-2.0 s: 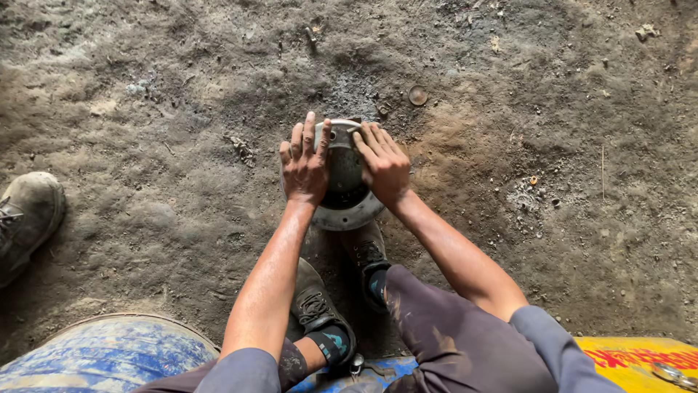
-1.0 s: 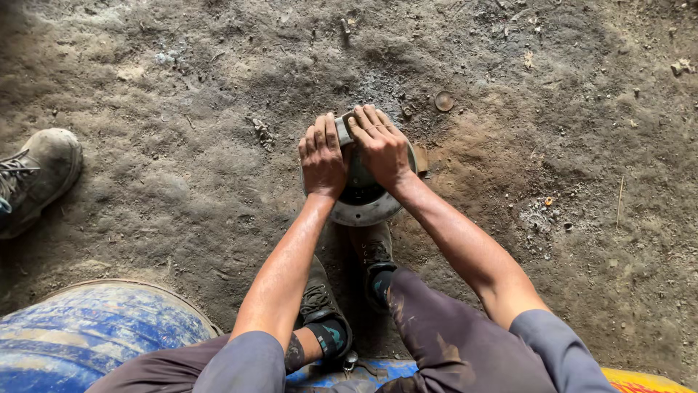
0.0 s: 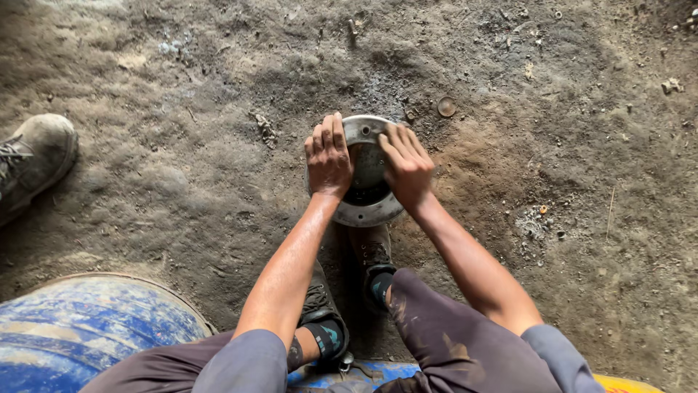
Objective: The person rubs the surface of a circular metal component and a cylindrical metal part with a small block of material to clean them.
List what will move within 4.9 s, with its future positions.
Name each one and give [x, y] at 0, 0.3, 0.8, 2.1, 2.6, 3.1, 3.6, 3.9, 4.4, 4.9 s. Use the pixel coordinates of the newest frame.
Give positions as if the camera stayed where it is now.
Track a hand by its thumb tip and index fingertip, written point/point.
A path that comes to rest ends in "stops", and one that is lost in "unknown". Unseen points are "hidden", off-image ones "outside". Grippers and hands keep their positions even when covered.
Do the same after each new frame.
flanged metal cylinder: [361, 171] [365, 171] [364, 170] [365, 164] [367, 159] [366, 155] [366, 156] [366, 156] [362, 155] [369, 157]
small brown abrasive pad: hidden hidden [400, 124] hidden hidden hidden hidden hidden [329, 104] [315, 134]
left hand: [343, 139]/[333, 114] [340, 143]/[334, 114] [338, 142]/[333, 114] [359, 134]/[334, 109] [357, 133]/[335, 102] [351, 125]/[337, 100] [279, 122]/[309, 117] [251, 154]/[296, 150] [326, 163]/[299, 146] [333, 160]/[303, 139]
right hand: [388, 149]/[382, 133] [375, 130]/[367, 113] [402, 139]/[404, 121] [385, 215]/[384, 195] [376, 225]/[367, 208] [365, 234]/[357, 214] [325, 222]/[315, 195] [315, 206]/[301, 182] [333, 130]/[326, 103] [329, 148]/[323, 127]

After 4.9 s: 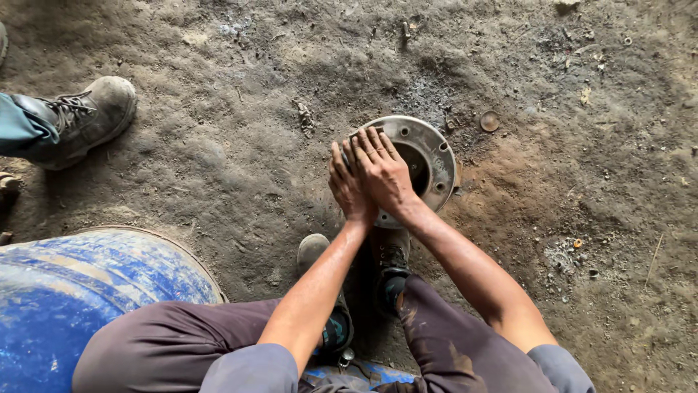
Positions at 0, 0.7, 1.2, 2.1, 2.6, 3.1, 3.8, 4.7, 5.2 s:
flanged metal cylinder: [404, 171] [402, 172] [400, 182] [412, 183] [408, 183] [408, 182] [403, 176] stops
small brown abrasive pad: [354, 140] [374, 131] [390, 124] [395, 126] [397, 127] [398, 125] [405, 119] [382, 133] [380, 134]
left hand: [367, 167]/[342, 143] [364, 170]/[345, 149] [370, 174]/[352, 153] [385, 176]/[356, 154] [382, 174]/[357, 153] [385, 174]/[357, 152] [373, 176]/[351, 151] [375, 174]/[351, 150] [378, 169]/[351, 151]
right hand: [365, 155]/[363, 134] [374, 159]/[376, 130] [391, 155]/[394, 123] [373, 169]/[370, 144] [385, 161]/[387, 129] [380, 160]/[386, 127] [385, 154]/[391, 121] [379, 156]/[380, 126] [380, 157]/[383, 129]

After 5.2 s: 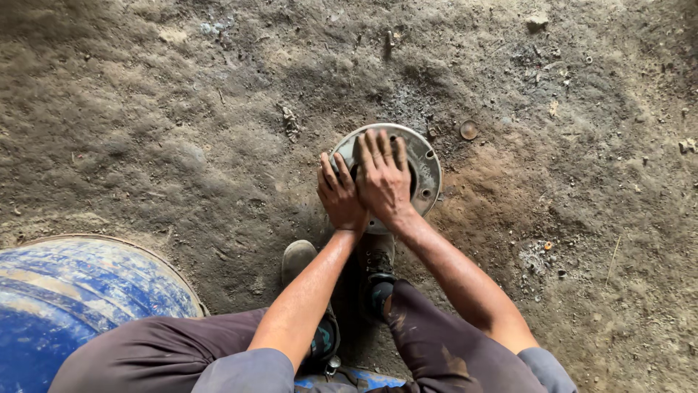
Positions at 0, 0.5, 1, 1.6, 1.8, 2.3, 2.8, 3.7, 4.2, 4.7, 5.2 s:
small brown abrasive pad: [362, 138] [360, 139] [371, 136] [352, 139] [346, 141] [358, 139] [389, 134] [428, 153] [437, 162] [443, 158] [451, 160]
left hand: [360, 173]/[334, 155] [362, 175]/[334, 156] [356, 178]/[335, 152] [366, 178]/[338, 154] [366, 180]/[333, 155] [360, 177]/[333, 156] [358, 180]/[334, 154] [361, 175]/[335, 150] [362, 176]/[335, 149] [365, 174]/[340, 148] [381, 162]/[358, 124]
right hand: [362, 160]/[365, 133] [365, 157]/[365, 126] [371, 155]/[375, 122] [357, 143]/[357, 130] [342, 160]/[341, 138] [363, 142]/[358, 124] [394, 134]/[395, 118] [428, 150]/[434, 132] [433, 154]/[444, 142] [446, 157]/[449, 145] [458, 157]/[461, 141]

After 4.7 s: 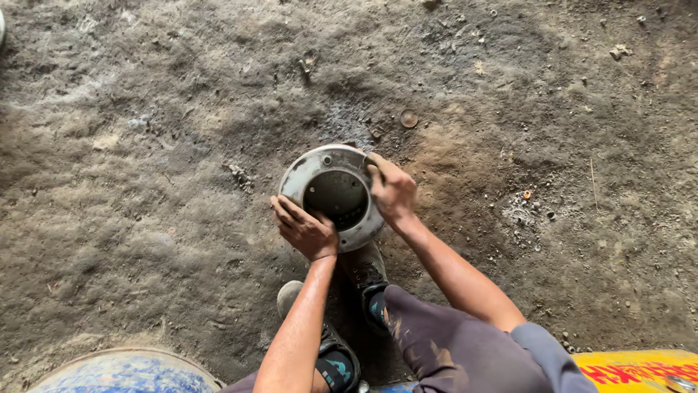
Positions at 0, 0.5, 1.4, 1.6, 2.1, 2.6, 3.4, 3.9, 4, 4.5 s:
flanged metal cylinder: [333, 198] [337, 195] [325, 191] [323, 195] [320, 184] [299, 199] [354, 243] [363, 254] [364, 254] [369, 236]
small brown abrasive pad: [370, 166] [378, 165] [365, 171] [364, 178] [355, 213] [475, 171] [415, 217] [376, 244] [379, 250] [375, 230]
left hand: [314, 209]/[278, 197] [324, 193]/[283, 170] [332, 172]/[326, 134] [339, 172]/[324, 140] [324, 168]/[310, 155] [307, 191]/[292, 189] [350, 273]/[330, 235] [350, 271]/[344, 246] [353, 245]/[349, 247] [341, 200]/[343, 202]
right hand: [371, 163]/[371, 153] [383, 159]/[378, 144] [368, 170]/[367, 170] [366, 178]/[366, 174] [358, 217]/[355, 207] [466, 174]/[461, 158] [412, 216]/[414, 199] [381, 246]/[375, 231] [384, 252]/[380, 234] [366, 239]/[371, 216]

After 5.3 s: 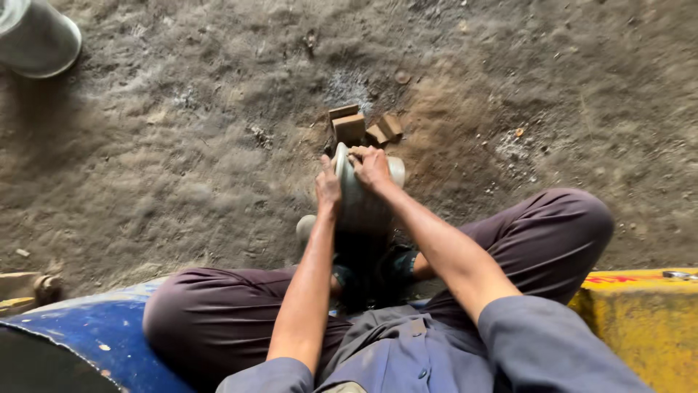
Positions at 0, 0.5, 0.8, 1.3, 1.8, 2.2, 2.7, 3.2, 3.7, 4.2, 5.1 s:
flanged metal cylinder: [368, 191] [370, 183] [367, 195] [358, 195] [344, 190] [343, 192] [341, 180] [340, 183] [346, 179] [349, 172] [356, 183]
small brown abrasive pad: [356, 157] [351, 163] [346, 176] [361, 171] [367, 178] [371, 184] [376, 182] [369, 180] [378, 178] [387, 176] [376, 183]
left hand: [323, 158]/[339, 161] [322, 157]/[341, 158] [320, 163]/[338, 164] [340, 166]/[333, 164] [327, 165]/[320, 167] [332, 160]/[315, 168] [338, 156]/[318, 170] [345, 155]/[326, 172] [348, 150]/[332, 168] [346, 149]/[331, 166] [341, 158]/[334, 170]
right hand: [348, 157]/[347, 152] [348, 163]/[347, 153] [345, 175]/[347, 168] [359, 175]/[358, 168] [376, 188]/[369, 186] [371, 186]/[369, 184] [380, 189]/[374, 186] [374, 182]/[371, 178] [376, 181]/[374, 178] [381, 177]/[388, 172] [373, 188]/[372, 169]

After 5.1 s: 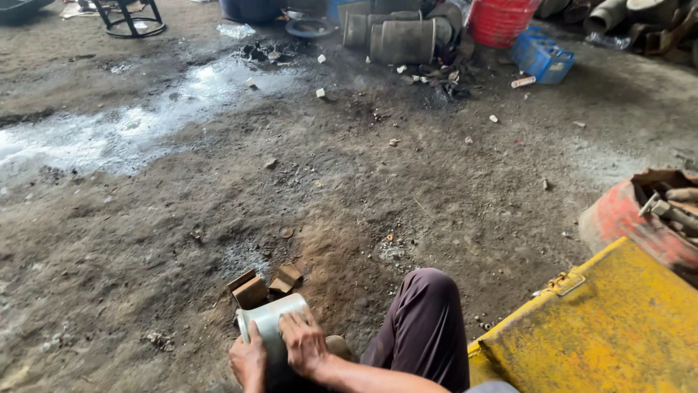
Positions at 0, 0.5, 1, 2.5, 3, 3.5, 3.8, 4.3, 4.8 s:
flanged metal cylinder: [277, 338] [277, 337] [268, 333] hidden hidden [266, 326] [266, 337] [270, 337] [282, 340]
small brown abrasive pad: [294, 330] [288, 338] hidden hidden hidden [294, 231] hidden hidden hidden
right hand: [290, 338]/[283, 320] [282, 353]/[283, 349] [272, 347]/[281, 349] unknown

